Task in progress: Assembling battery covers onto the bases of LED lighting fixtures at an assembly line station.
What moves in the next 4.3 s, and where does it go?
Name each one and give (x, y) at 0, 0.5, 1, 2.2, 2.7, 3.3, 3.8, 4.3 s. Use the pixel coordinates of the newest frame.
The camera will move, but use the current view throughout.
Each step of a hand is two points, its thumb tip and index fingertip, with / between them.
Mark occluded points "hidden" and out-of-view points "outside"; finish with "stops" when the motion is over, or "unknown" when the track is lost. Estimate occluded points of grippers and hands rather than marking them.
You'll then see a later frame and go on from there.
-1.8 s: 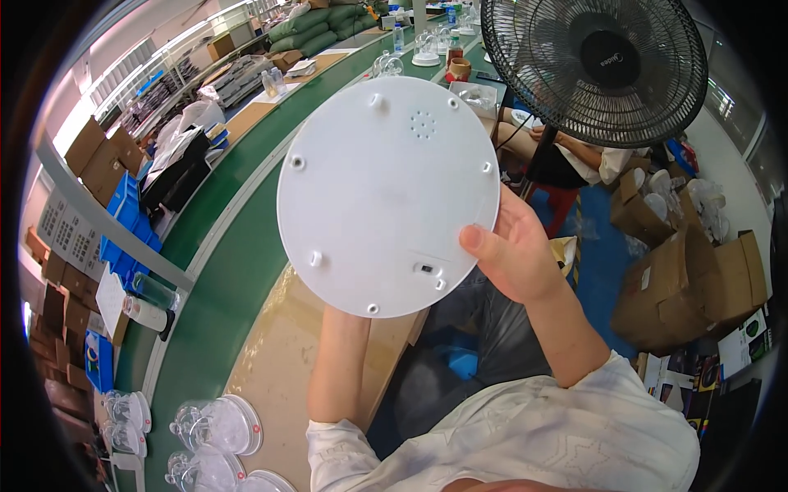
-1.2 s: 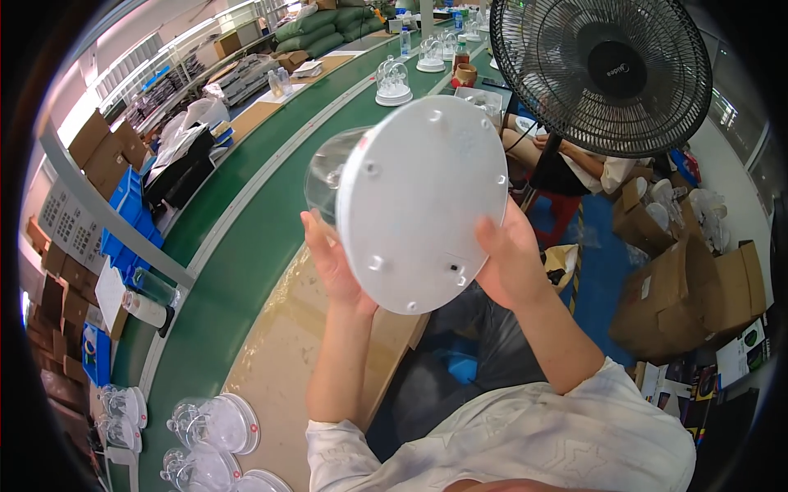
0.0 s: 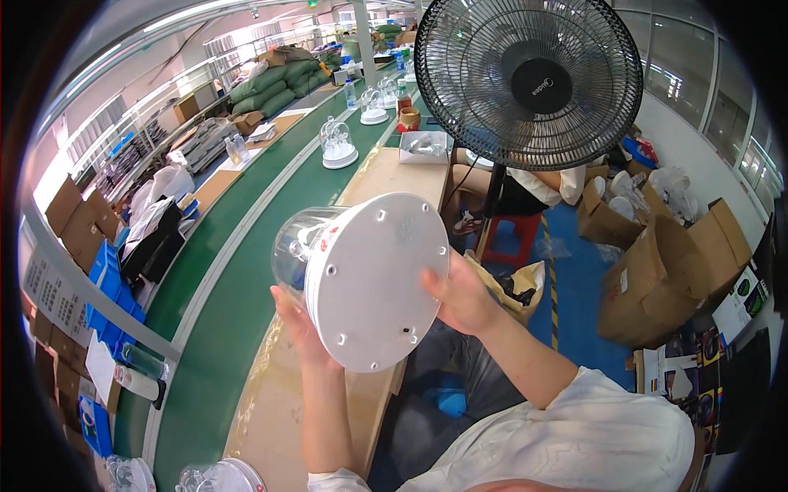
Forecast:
clear dome LED lamp with white base: (363, 279) (375, 278) (315, 271) (206, 338) stops
left hand: (270, 287)/(320, 248) (278, 288)/(330, 250) (279, 284)/(255, 260) (269, 365)/(259, 363) (323, 297)/(305, 288) (359, 303)/(351, 289) stops
right hand: (424, 278)/(405, 237) (433, 288)/(415, 242) (397, 320)/(389, 312) (390, 367)/(384, 369) (379, 381)/(374, 378) (366, 380)/(369, 379) stops

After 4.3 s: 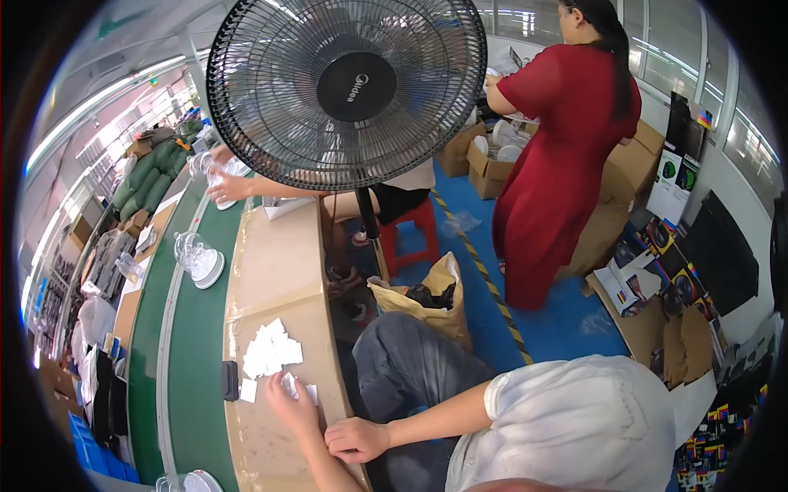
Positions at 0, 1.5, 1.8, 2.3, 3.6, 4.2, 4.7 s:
left hand: (295, 384)/(280, 374) (286, 382)/(280, 375) (279, 382)/(274, 375) (295, 378)/(258, 373) (287, 380)/(278, 371) (280, 380)/(254, 375) (275, 386)/(292, 379)

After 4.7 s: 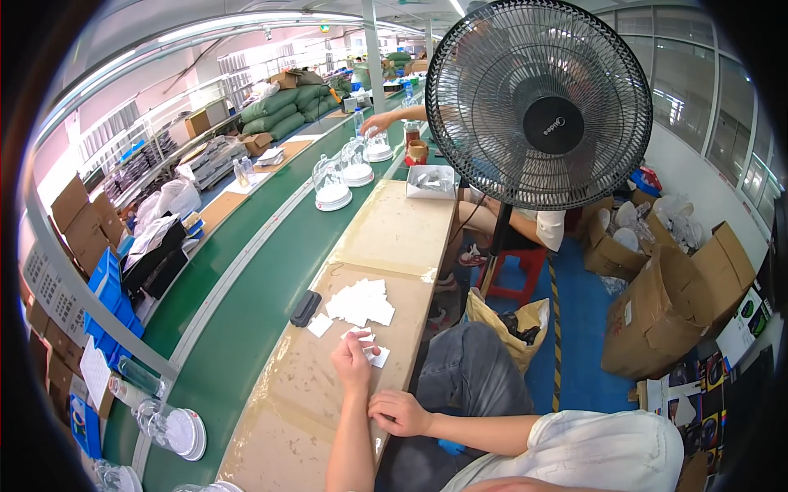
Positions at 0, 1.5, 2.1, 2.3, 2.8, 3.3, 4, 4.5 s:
left hand: (351, 333)/(368, 335) (362, 333)/(378, 348) (364, 333)/(378, 349) (364, 333)/(378, 349) (367, 332)/(377, 341) (368, 335)/(377, 338) stops

